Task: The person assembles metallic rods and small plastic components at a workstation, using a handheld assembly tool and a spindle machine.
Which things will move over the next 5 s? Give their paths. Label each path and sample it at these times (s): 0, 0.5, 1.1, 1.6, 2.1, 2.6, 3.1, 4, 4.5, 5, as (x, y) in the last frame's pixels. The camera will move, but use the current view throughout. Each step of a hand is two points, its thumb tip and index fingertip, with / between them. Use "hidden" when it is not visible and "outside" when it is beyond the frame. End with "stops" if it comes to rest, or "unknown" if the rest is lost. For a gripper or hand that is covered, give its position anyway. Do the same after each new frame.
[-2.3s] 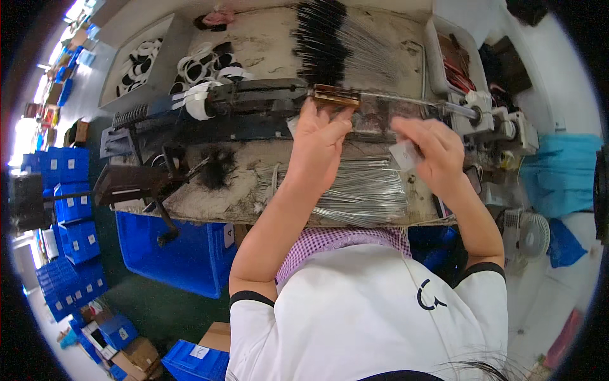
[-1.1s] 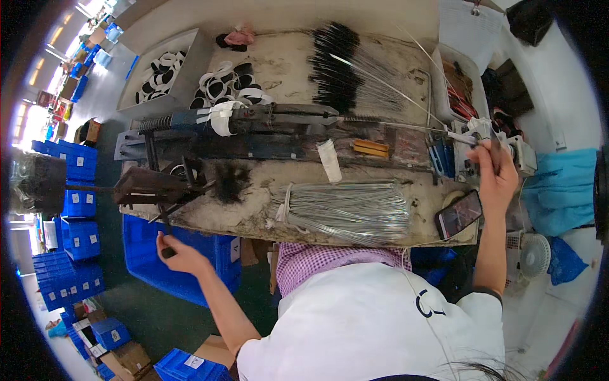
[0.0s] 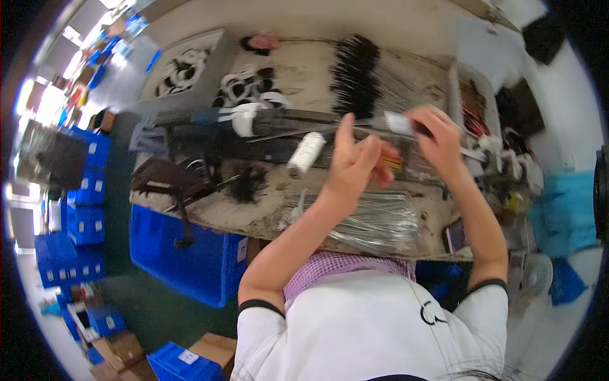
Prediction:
orange grooved bristle holder: (390, 162) (390, 162) (390, 162) (390, 162) (390, 162) (390, 162) (389, 163) (430, 123) (385, 136) (373, 133)
flat metal scraper plate: (403, 124) (469, 127) (369, 132) (366, 132) (353, 131) (374, 162) (383, 154) (443, 119) (390, 120) (442, 99)
white-wrapped lever handle: (305, 154) (305, 154) (305, 154) (304, 155) (340, 167) (335, 162) stops
thin folded metal wire: (328, 130) hidden hidden (412, 143) (431, 147) (423, 143) stops
left hand: (376, 134)/(368, 118) (392, 121)/(404, 131) (321, 163)/(351, 169) (280, 150)/(319, 162) (356, 181)/(343, 166) (216, 178)/(226, 183) (211, 181)/(219, 182) (393, 138)/(401, 148) (372, 136)/(378, 149) (382, 155)/(382, 136)
right hand: (419, 131)/(414, 118) (466, 133)/(457, 116) (365, 134)/(362, 131) (361, 135)/(356, 132) (375, 138)/(370, 129) (388, 173)/(390, 154) (397, 170)/(398, 160) (441, 127)/(439, 127) (396, 134)/(401, 134) (442, 113)/(436, 106)

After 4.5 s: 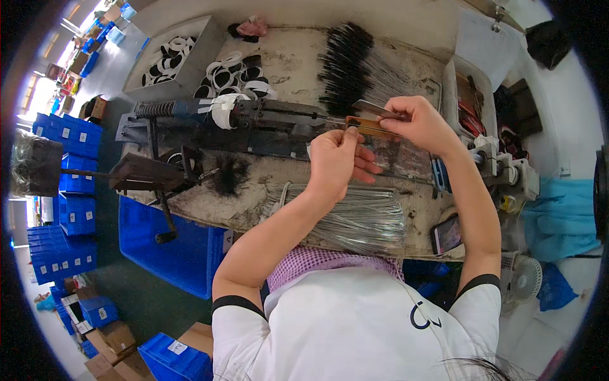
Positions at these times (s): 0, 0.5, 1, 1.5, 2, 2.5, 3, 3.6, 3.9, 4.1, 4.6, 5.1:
orange grooved bristle holder: (369, 127) (356, 125) stops
flat metal scraper plate: (377, 110) (434, 90) (357, 151) (361, 124) (356, 122) (367, 125) (388, 131) (362, 123) stops
left hand: (356, 127)/(363, 140) (365, 147)/(367, 126) (368, 161)/(361, 125) (369, 158)/(356, 117) (368, 151)/(356, 119) (365, 149)/(356, 121) (365, 148)/(356, 121) (366, 149)/(355, 119) (367, 147)/(355, 118) (367, 149)/(357, 123) (367, 153)/(351, 114) (366, 152)/(352, 118)
right hand: (383, 125)/(388, 126) (433, 104)/(427, 97) (376, 153)/(373, 150) (390, 133)/(389, 126) (388, 132)/(384, 128) (401, 134)/(396, 129) (416, 137)/(414, 134) (390, 131)/(389, 128) (391, 131)/(387, 127) (391, 133)/(386, 126) (391, 136)/(388, 130) (396, 132)/(394, 128)

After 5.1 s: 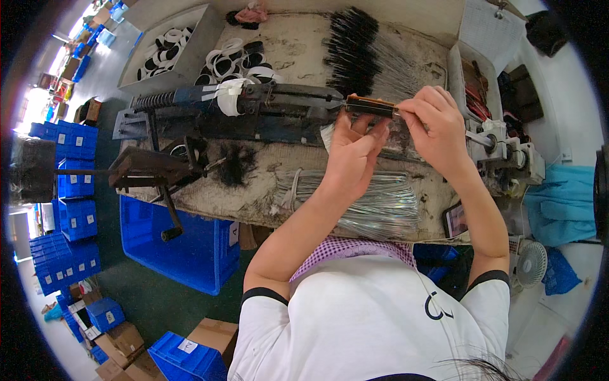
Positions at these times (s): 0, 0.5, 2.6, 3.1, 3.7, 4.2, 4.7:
orange grooved bristle holder: (370, 106) (370, 100) (389, 136) stops
flat metal scraper plate: (377, 106) (410, 96) hidden (427, 138) (427, 147) stops
white-wrapped lever handle: (326, 136) (326, 136) (326, 136) (326, 136) (347, 148) (347, 151) (347, 153)
left hand: (379, 133)/(363, 99) (382, 137)/(361, 95) (400, 205)/(412, 188) (334, 189)/(336, 183) (341, 175)/(331, 159) (345, 174)/(337, 159) (346, 174)/(339, 163)
right hand: (409, 113)/(408, 109) (427, 109)/(428, 97) unknown

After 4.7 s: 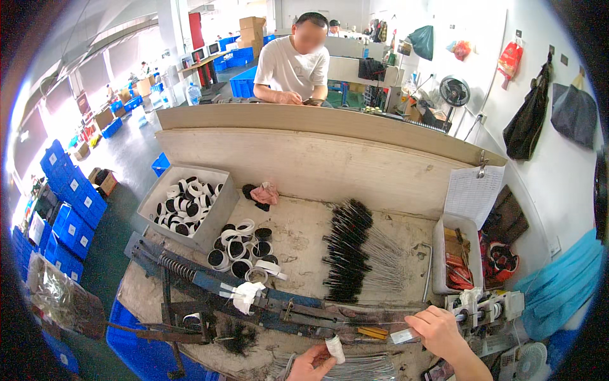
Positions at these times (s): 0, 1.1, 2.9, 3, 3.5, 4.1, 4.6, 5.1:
flat metal scraper plate: (403, 335) (407, 328) (389, 355) (394, 359) (407, 360) (408, 365) (468, 317) (440, 321)
white-wrapped lever handle: (335, 349) (334, 340) (307, 353) stops
left hand: (334, 358)/(329, 348) (350, 339)/(347, 347) outside/(364, 363) outside/(364, 364) outside/(352, 362) outside/(345, 363) (380, 376)/(373, 339) (389, 300)/(400, 303)
right hand: (416, 331)/(410, 321) (420, 324)/(416, 316) (394, 361)/(394, 354) (396, 360)/(394, 354) (420, 363)/(419, 359) (419, 367)/(414, 363) (467, 320)/(468, 313) (447, 312)/(445, 310)

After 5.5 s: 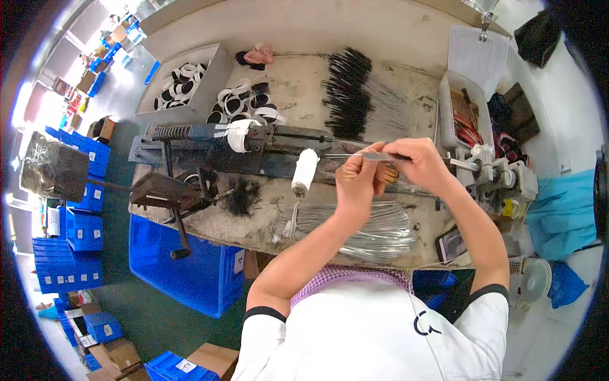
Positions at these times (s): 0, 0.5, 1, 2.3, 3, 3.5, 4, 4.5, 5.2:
flat metal scraper plate: (383, 156) (349, 148) (365, 170) (360, 229) (366, 258) (396, 249) (393, 229) (392, 236) (407, 304)
white-wrapped lever handle: (304, 171) (310, 176) (327, 184) stops
thin folded metal wire: (366, 155) (415, 160) (356, 157) (397, 156) stops
left hand: (368, 150)/(383, 151) (295, 166)/(325, 167) (337, 205)/(325, 183) (264, 243)/(231, 234) (268, 213)/(265, 199) (268, 224)/(269, 214) (264, 233)/(260, 233) (266, 232)/(259, 242) (321, 247)/(318, 273)
right hand: (393, 159)/(388, 150) (349, 152)/(347, 147) (373, 164)/(360, 151) (371, 222)/(343, 213) (374, 257)/(358, 247) (389, 241)/(377, 231) (383, 224)/(372, 209) (381, 233)/(369, 219) (403, 296)/(390, 285)

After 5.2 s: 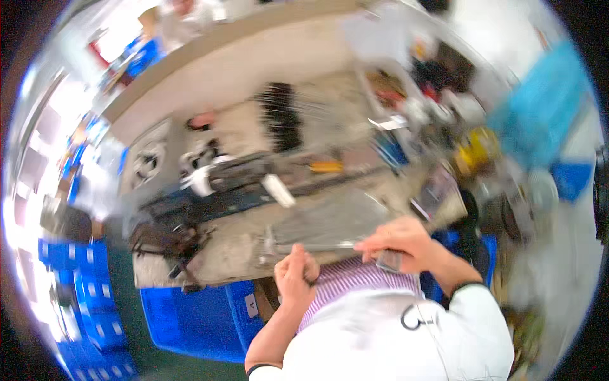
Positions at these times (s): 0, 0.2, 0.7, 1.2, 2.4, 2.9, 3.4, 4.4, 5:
orange grooved bristle holder: (325, 167) (325, 167) (325, 167) (325, 167) (336, 177) (349, 120) (345, 128) (294, 159) (298, 157)
flat metal scraper plate: (388, 260) (452, 263) (442, 243) (434, 227) (343, 173) (365, 114) (356, 119) (337, 97) (297, 173)
small tuft of black bristles: (312, 280) (382, 261) (379, 253) (377, 247) (220, 249) hidden hidden (289, 165) (294, 163)
left hand: (294, 246)/(303, 272) (386, 219)/(379, 247) (510, 200)/(501, 187) (384, 250)/(383, 242) (221, 246)/(230, 247) (277, 189)/(288, 190) (317, 155)/(329, 158) (299, 170)/(299, 160) (312, 180)/(295, 158)
right hand: (384, 256)/(359, 248) (452, 259)/(447, 251) (523, 278)/(513, 267) (447, 219)/(441, 211) (353, 174)/(344, 168) (360, 114)/(359, 113) (353, 122)/(353, 123) (340, 109)/(337, 111) (315, 165)/(310, 162)

